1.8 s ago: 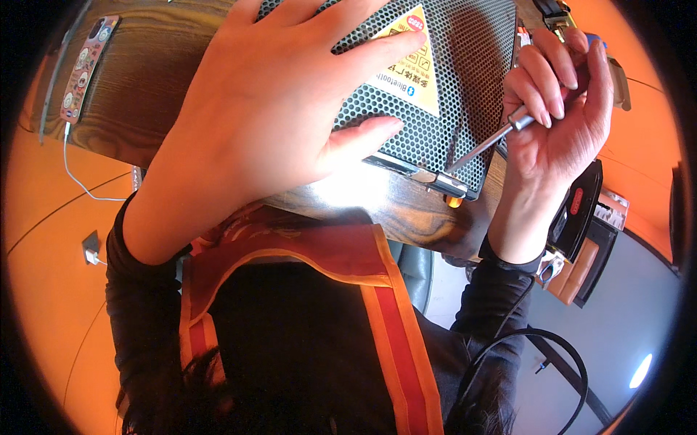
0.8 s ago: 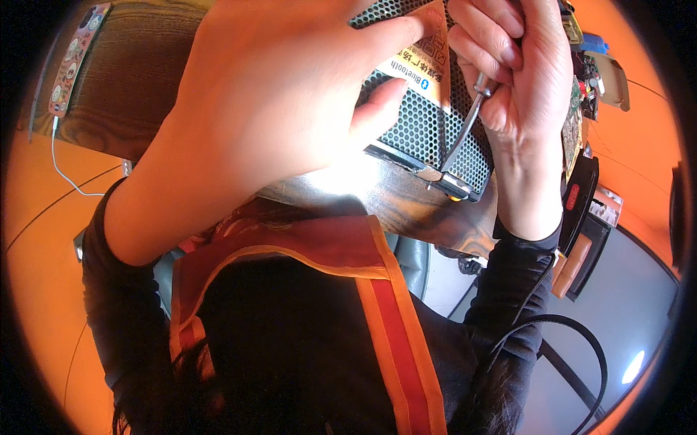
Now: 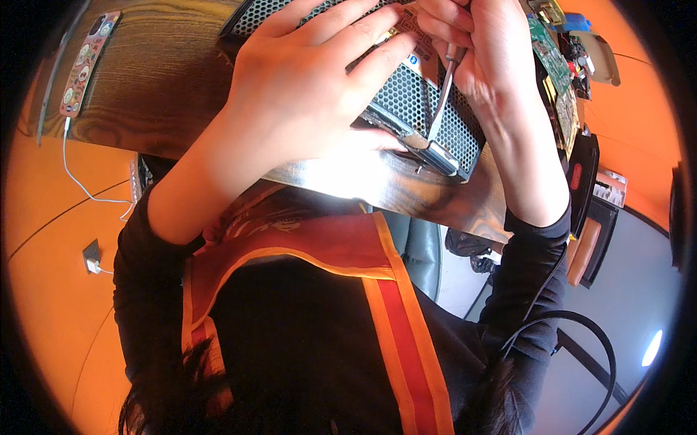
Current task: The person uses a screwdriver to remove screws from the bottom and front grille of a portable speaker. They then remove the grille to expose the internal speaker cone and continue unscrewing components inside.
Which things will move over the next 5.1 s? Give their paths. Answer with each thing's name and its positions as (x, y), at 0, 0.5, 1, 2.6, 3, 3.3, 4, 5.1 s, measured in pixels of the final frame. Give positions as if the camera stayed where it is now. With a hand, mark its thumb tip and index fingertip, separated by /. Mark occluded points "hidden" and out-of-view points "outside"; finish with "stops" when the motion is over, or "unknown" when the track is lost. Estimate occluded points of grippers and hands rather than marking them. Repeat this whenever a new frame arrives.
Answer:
red-handled flathead screwdriver: (454, 52) (505, 87) (511, 164) (500, 161) (507, 159) (526, 143) (481, 213) (474, 217)
left hand: (409, 120)/(396, 35) (395, 114)/(392, 32) (385, 112)/(403, 26) (387, 111)/(410, 29) (391, 114)/(404, 36) (400, 137)/(417, 107) (397, 142)/(406, 110) (355, 117)/(381, 101)
right hand: outside (589, 20)/(574, 37) (650, 168)/(613, 165) (655, 167)/(611, 175) (640, 186)/(605, 170) (632, 143)/(609, 129) (519, 364)/(544, 308) (515, 383)/(538, 325)

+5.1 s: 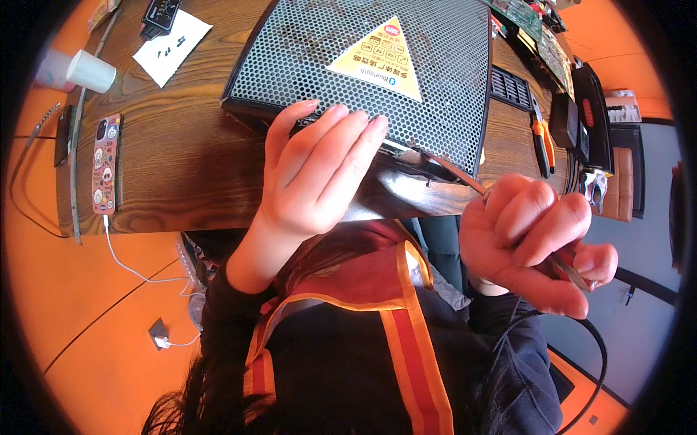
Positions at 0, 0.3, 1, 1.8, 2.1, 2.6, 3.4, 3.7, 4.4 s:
red-handled flathead screwdriver: (488, 197) (481, 207) (421, 237) (554, 198) (534, 177) (523, 187) (514, 209) (509, 209) (501, 216)
left hand: (359, 147)/(374, 125) (359, 152)/(369, 135) (357, 155)/(368, 139) (363, 155)/(367, 138) (389, 167)/(403, 131) (366, 160)/(402, 115) (358, 136)/(411, 129) (367, 138)/(408, 128) (353, 134)/(419, 109)
right hand: (575, 340)/(579, 275) (537, 360)/(545, 300) (369, 353)/(404, 326) (630, 231)/(617, 198) (608, 200)/(590, 174) (560, 223)/(559, 176) (525, 225)/(518, 191) (524, 219)/(514, 193) (501, 231)/(495, 194)

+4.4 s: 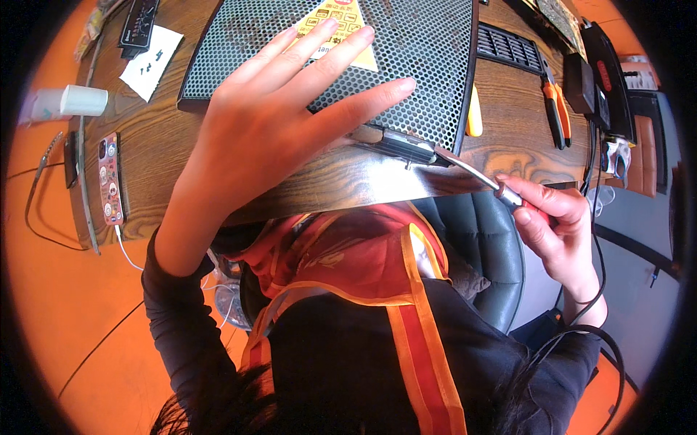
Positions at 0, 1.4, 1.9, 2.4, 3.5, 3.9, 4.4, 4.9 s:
red-handled flathead screwdriver: (507, 196) (503, 188) (498, 184) (493, 181) (505, 185) (514, 181) (520, 168) (502, 188)
small glossy plastic trim fragment: (408, 146) hidden (188, 275) hidden hidden hidden hidden hidden
left hand: (330, 118)/(391, 81) (226, 157)/(213, 138) (195, 280)/(192, 276) (207, 292)/(170, 307) (264, 133)/(223, 49) (271, 137)/(235, 63) (285, 145)/(242, 82) (277, 146)/(243, 86)
right hand: (509, 213)/(499, 170) (507, 206)/(493, 172) (505, 173)/(482, 148) (494, 192)/(470, 165) (513, 219)/(536, 186) (546, 228)/(560, 194) (548, 220)/(561, 185) (530, 236)/(503, 163)

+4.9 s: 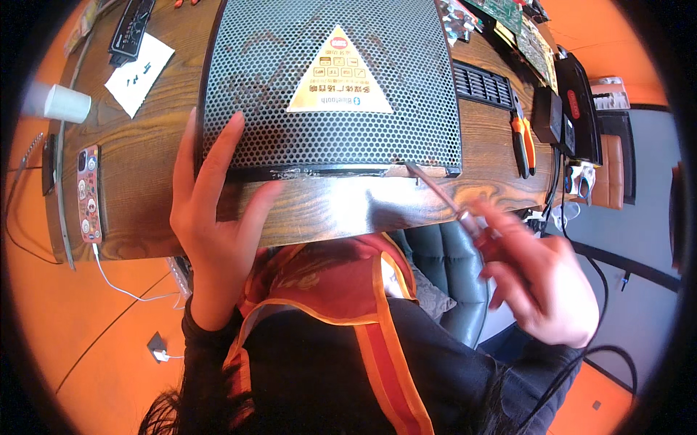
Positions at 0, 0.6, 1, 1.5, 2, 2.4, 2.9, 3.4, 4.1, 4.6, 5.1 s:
red-handled flathead screwdriver: (470, 223) (432, 204) (495, 202) (530, 187) (535, 128) (533, 101) (526, 110) (525, 96) (495, 87) (494, 54) (530, 8)
metal mesh speaker grille with triangular sticker: (335, 61) (337, 46) (357, 34) outside hidden hidden outside outside outside stops
left hand: (264, 179)/(238, 119) (314, 190)/(283, 119) (270, 145)/(260, 79) unknown
right hand: (495, 262)/(472, 201) (457, 240)/(430, 200) (518, 245)/(474, 185) (545, 220)/(507, 162) (546, 152)/(518, 116) (531, 115)/(527, 96) (515, 137)/(530, 118) (511, 122)/(522, 100) (477, 109)/(499, 82) (525, 86)/(534, 74) (574, 30)/(578, 19)

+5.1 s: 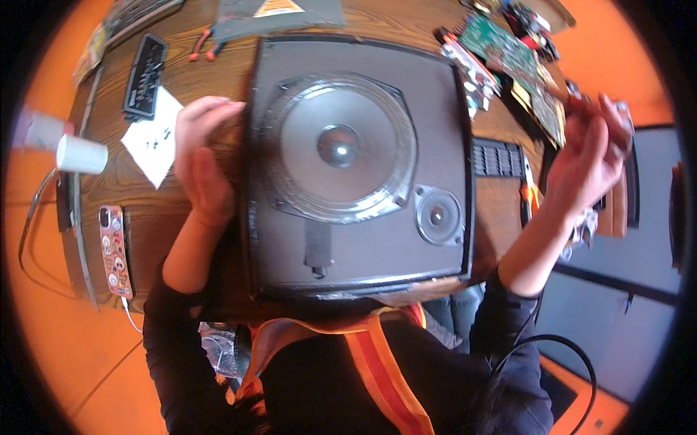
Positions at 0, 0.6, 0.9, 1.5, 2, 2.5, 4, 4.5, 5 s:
red-handled flathead screwdriver: (555, 94) (530, 180) (490, 183) (455, 126) (455, 126) (455, 126) hidden hidden hidden
black portable speaker cabinet: (357, 169) (351, 172) (343, 162) (335, 168) (330, 171) (338, 172) (356, 163) stops
yellow-handled screwdriver: (458, 223) (458, 223) (458, 223) (450, 211) (444, 203) (549, 129) (341, 10) (306, 11) (304, 19)
left hand: (199, 147)/(233, 106) (174, 132)/(203, 82) (212, 163)/(196, 93) (217, 149)/(196, 98) (214, 166)/(180, 105) (234, 164)/(211, 103) (289, 168)/(241, 92) (284, 176)/(237, 98) (283, 179)/(238, 97)
right hand: (594, 115)/(600, 100) (551, 137)/(521, 144) (483, 160)/(457, 170) (473, 189)/(465, 177) (450, 223)/(447, 215) (574, 145)/(566, 120) unknown

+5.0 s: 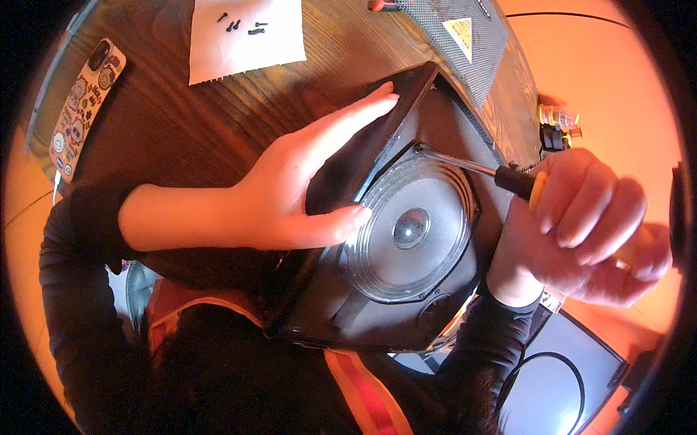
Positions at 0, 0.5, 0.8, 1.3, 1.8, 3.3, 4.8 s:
yellow-handled screwdriver: (539, 189) (546, 186) (543, 195) (546, 170) (547, 149) (541, 135) (540, 144)
left hand: (357, 218)/(391, 100) (364, 226)/(394, 101) (359, 239)/(393, 99) (364, 218)/(411, 101) (472, 148)/(496, 122) (489, 142)/(492, 133) (486, 150)/(473, 133)
right hand: (660, 265)/(622, 275) (662, 225)/(640, 234) (655, 251)/(625, 266) unknown

